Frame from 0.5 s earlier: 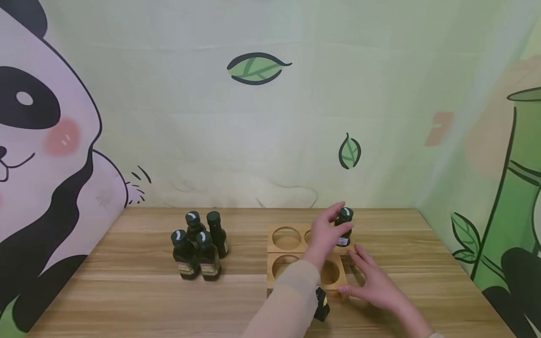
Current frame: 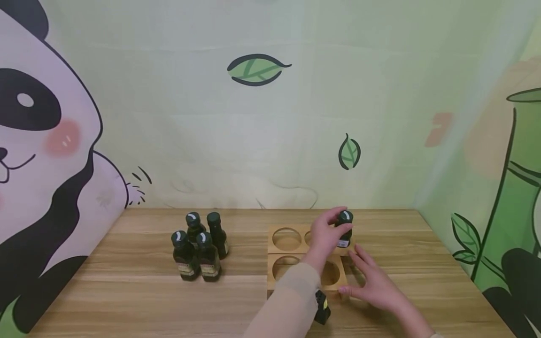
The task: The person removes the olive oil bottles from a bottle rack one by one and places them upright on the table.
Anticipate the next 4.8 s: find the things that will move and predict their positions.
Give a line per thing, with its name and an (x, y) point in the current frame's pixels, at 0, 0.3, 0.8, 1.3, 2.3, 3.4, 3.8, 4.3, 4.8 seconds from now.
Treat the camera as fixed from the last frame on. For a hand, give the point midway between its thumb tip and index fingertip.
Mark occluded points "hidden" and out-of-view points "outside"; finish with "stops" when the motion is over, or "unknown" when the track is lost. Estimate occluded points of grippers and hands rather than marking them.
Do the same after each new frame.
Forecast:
dark green olive oil bottle: (344, 230) (341, 229) (341, 224) (341, 222) (338, 248) (302, 255) (287, 253) (270, 255) (255, 260)
left hand: (341, 212) (338, 210) (336, 202) (336, 199) (334, 219) (300, 228) (285, 227) (268, 229) (253, 232)

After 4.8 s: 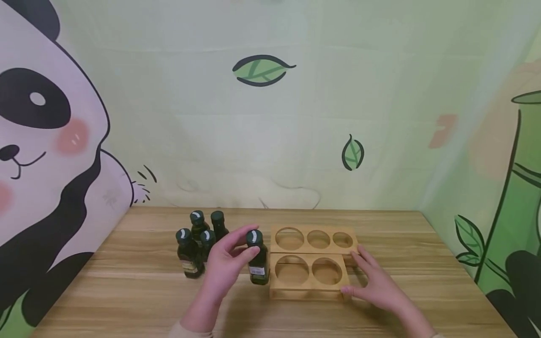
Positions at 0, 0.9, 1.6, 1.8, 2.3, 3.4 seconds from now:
dark green olive oil bottle: (258, 258) (233, 268) (212, 275) (207, 276) (197, 276) hidden
left hand: (256, 231) (232, 241) (213, 247) (210, 248) (200, 250) unknown

